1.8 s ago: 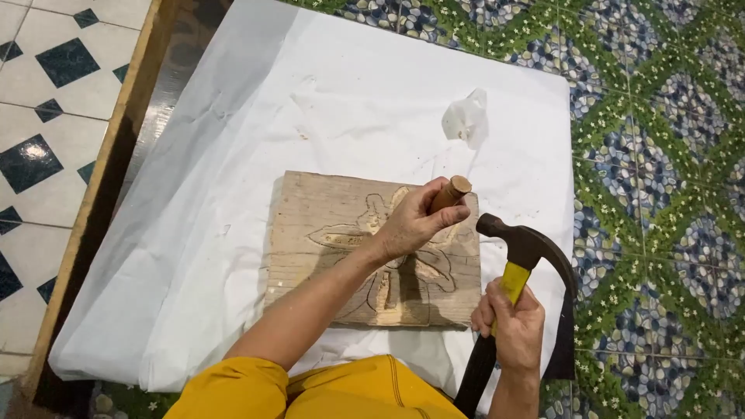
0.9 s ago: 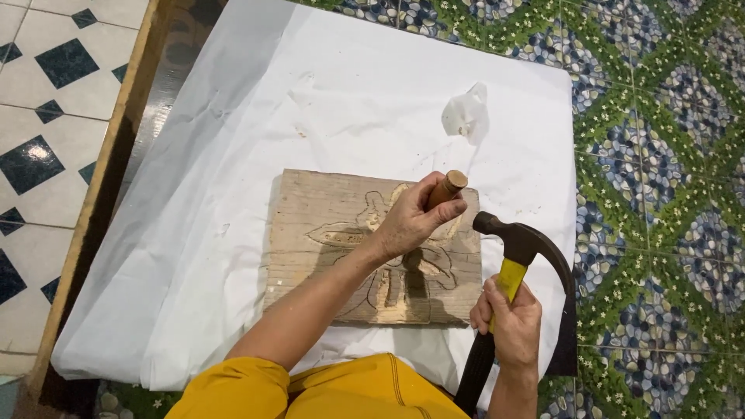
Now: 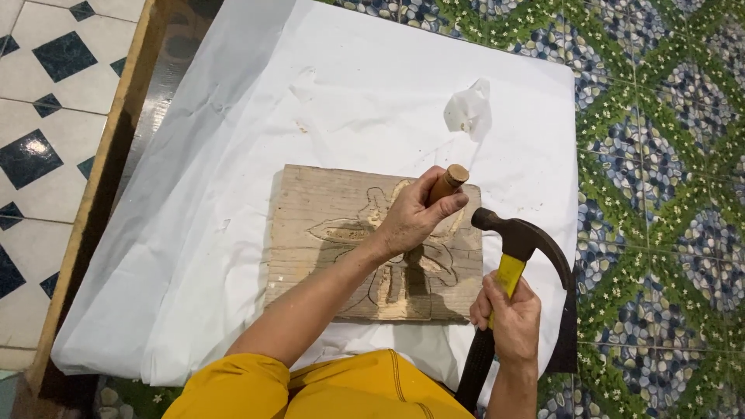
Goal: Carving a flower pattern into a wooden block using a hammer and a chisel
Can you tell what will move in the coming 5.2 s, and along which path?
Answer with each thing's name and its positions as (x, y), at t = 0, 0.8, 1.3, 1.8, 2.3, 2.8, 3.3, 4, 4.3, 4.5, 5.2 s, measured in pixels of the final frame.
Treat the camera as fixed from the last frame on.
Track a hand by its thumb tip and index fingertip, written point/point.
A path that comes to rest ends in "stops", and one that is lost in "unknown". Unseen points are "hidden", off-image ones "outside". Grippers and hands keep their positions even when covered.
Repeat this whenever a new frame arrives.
claw hammer with yellow and black handle: (510, 271) (542, 261) (559, 240) (564, 244) (555, 262) (546, 266) (541, 262) (524, 261) (518, 260) stops
chisel with wooden handle: (438, 193) (440, 197) (444, 200) (433, 182) (405, 205) (387, 207) (382, 215) (378, 255) (372, 243) (367, 240) (368, 238)
left hand: (463, 199)/(460, 192) (465, 203)/(443, 205) (469, 206)/(452, 207) (461, 191)/(445, 174) (442, 204)/(422, 212) (413, 194)/(399, 206) (398, 197)/(390, 207) (396, 246)/(393, 251) (375, 236)/(375, 243) (364, 227)/(369, 236) (366, 226)/(370, 236)
right hand: (487, 279)/(485, 283) (519, 269)/(515, 280) (526, 243)/(523, 255) (534, 246)/(532, 260) (528, 266)/(525, 272) (521, 269)/(517, 272) (516, 268)/(514, 270) (501, 266)/(500, 273) (498, 267)/(496, 273) stops

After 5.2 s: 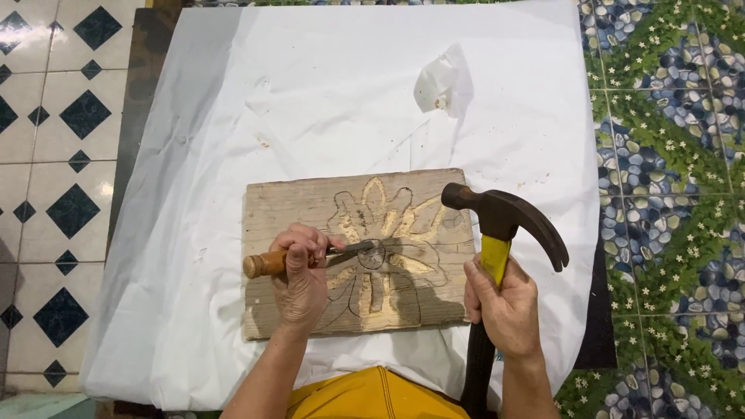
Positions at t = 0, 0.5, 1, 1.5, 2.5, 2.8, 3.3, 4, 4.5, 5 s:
claw hammer with yellow and black handle: (494, 256) (495, 257) (494, 257) (493, 257) (483, 253) (456, 250) (376, 292) (394, 284) (494, 266) (492, 266)
chisel with wooden handle: (307, 257) (309, 259) (309, 263) (310, 261) (313, 264) (316, 267) (326, 269) (322, 261) (336, 207) (352, 205)
left hand: (298, 246)/(314, 253) (302, 247)/(315, 253) (302, 251)/(317, 256) (303, 250)/(318, 255) (316, 249)/(325, 259) (337, 254)/(343, 262) (356, 242)/(351, 262) (355, 247)/(357, 238) (347, 203)/(360, 188) (374, 201)/(373, 205)
right hand: (470, 266)/(470, 270) (470, 265)/(471, 273) (470, 265)/(471, 273) (469, 266)/(471, 275) (459, 263)/(461, 274) (437, 263)/(441, 278) (391, 312)/(399, 302) (388, 305)/(370, 298) (471, 271)/(469, 293) (469, 276)/(468, 288)

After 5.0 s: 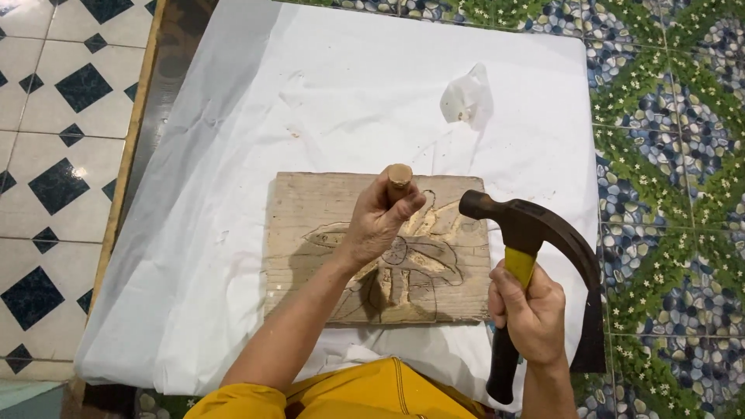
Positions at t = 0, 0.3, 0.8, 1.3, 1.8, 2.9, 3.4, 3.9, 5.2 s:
claw hammer with yellow and black handle: (519, 265) (519, 267) (515, 268) (510, 268) (510, 256) (506, 253) (504, 254) (504, 254) (496, 262)
chisel with wooden handle: (397, 198) (401, 202) (408, 205) (408, 210) stops
left hand: (421, 195)/(415, 200) (427, 204)/(411, 213) (438, 209)/(409, 215) (442, 218)/(415, 223) (446, 213)/(411, 225) (437, 203)/(407, 223) (439, 205)/(406, 221) (435, 213)/(416, 225) (440, 210)/(409, 228)
right hand: (497, 274)/(494, 285) (499, 275)/(494, 283) (495, 277)/(492, 285) (491, 276)/(489, 289) (490, 262)/(485, 274) (484, 260)/(479, 268) (485, 261)/(480, 265) (483, 263)/(478, 268) (477, 278)/(475, 289)

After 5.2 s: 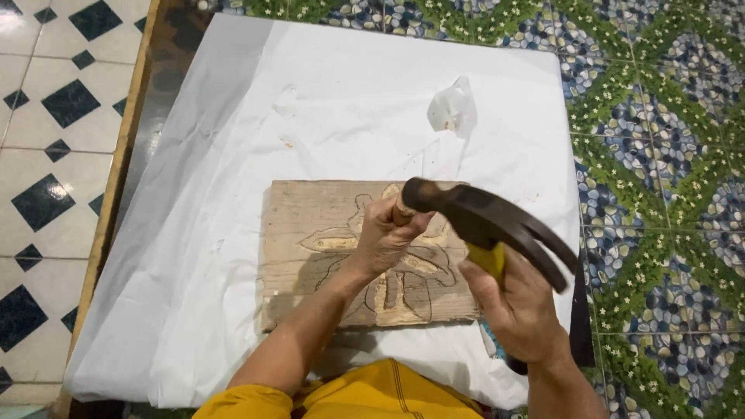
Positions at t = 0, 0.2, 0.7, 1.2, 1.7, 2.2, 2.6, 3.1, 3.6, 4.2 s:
claw hammer with yellow and black handle: (487, 257) (477, 255) (508, 254) (509, 261) (509, 264) (507, 264) (507, 263) (504, 262) (499, 264) (494, 264)
chisel with wooden handle: (400, 216) (401, 219) (379, 202) (396, 210) (383, 210) (339, 215) (336, 218) (338, 225) (339, 251) (338, 242)
left hand: (431, 212)/(402, 230) (429, 215)/(399, 233) (408, 196)/(396, 204) (430, 205)/(415, 216) (407, 199)/(395, 212) (339, 196)/(334, 216) (335, 199)/(333, 218) (332, 209)/(331, 227) (338, 240)/(338, 259) (331, 227)/(327, 249)
right hand: (469, 273)/(467, 284) (464, 268)/(456, 257) (488, 262)/(486, 277) (490, 270)/(487, 284) (490, 273)/(487, 285) (489, 272)/(486, 282) (490, 271)/(486, 279) (487, 271)/(483, 279) (484, 272)/(480, 280) (478, 271)/(478, 281)

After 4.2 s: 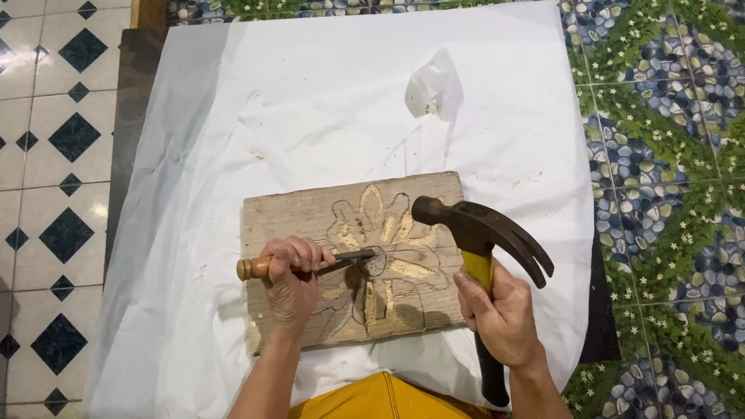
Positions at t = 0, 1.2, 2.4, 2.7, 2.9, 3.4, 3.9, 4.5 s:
claw hammer with yellow and black handle: (477, 269) (452, 271) (412, 299) (460, 277) (466, 278) (465, 275) (465, 275) (456, 275)
chisel with wooden handle: (304, 263) (311, 268) (307, 258) (301, 244) (311, 240) stops
left hand: (292, 249)/(294, 270) (311, 249)/(315, 272) (327, 239)/(334, 260) (317, 227)/(311, 242) (328, 221)/(323, 240) (330, 219)/(325, 237) (324, 220)/(324, 236) (326, 223)/(328, 240)
right hand: (460, 278)/(462, 289) (438, 287)/(436, 292) (390, 317)/(388, 306) (439, 294)/(446, 306) (447, 294)/(451, 304) (446, 289)/(452, 303) (448, 288)/(455, 306) (440, 291)/(447, 304)

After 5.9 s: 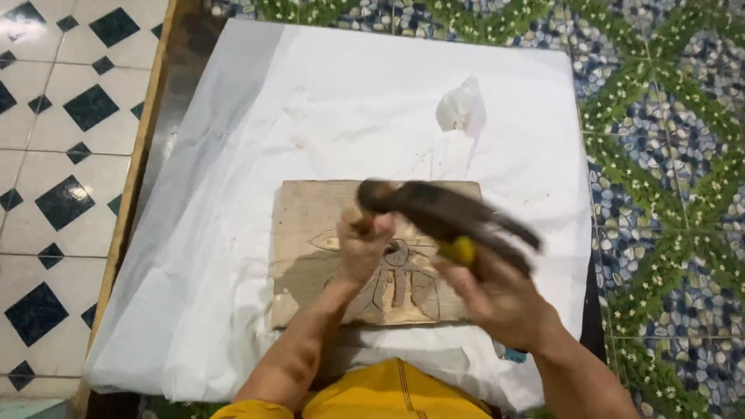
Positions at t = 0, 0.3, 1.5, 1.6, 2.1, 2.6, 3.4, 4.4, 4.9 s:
claw hammer with yellow and black handle: (459, 250) (508, 242) (496, 258) (497, 258) (494, 258) (488, 257) (455, 258) (513, 246) (508, 256)
chisel with wooden handle: (367, 225) (354, 222) (365, 227) (364, 227) (364, 227) (367, 229) (371, 226) (351, 215) (364, 217)
left hand: (392, 215)/(388, 235) (371, 206)/(364, 224) (383, 221)/(378, 233) (385, 219)/(374, 236) (383, 219)/(373, 234) (391, 222)/(380, 237) (396, 231)/(385, 245) (370, 199)/(357, 219) (385, 196)/(372, 218)
right hand: (439, 269)/(428, 261) (487, 254)/(487, 268) (481, 267)/(477, 277) (481, 268)/(478, 278) (478, 268)/(475, 276) (473, 266)/(475, 281) (437, 281)/(450, 238) (495, 253)/(486, 271) (491, 260)/(481, 275)

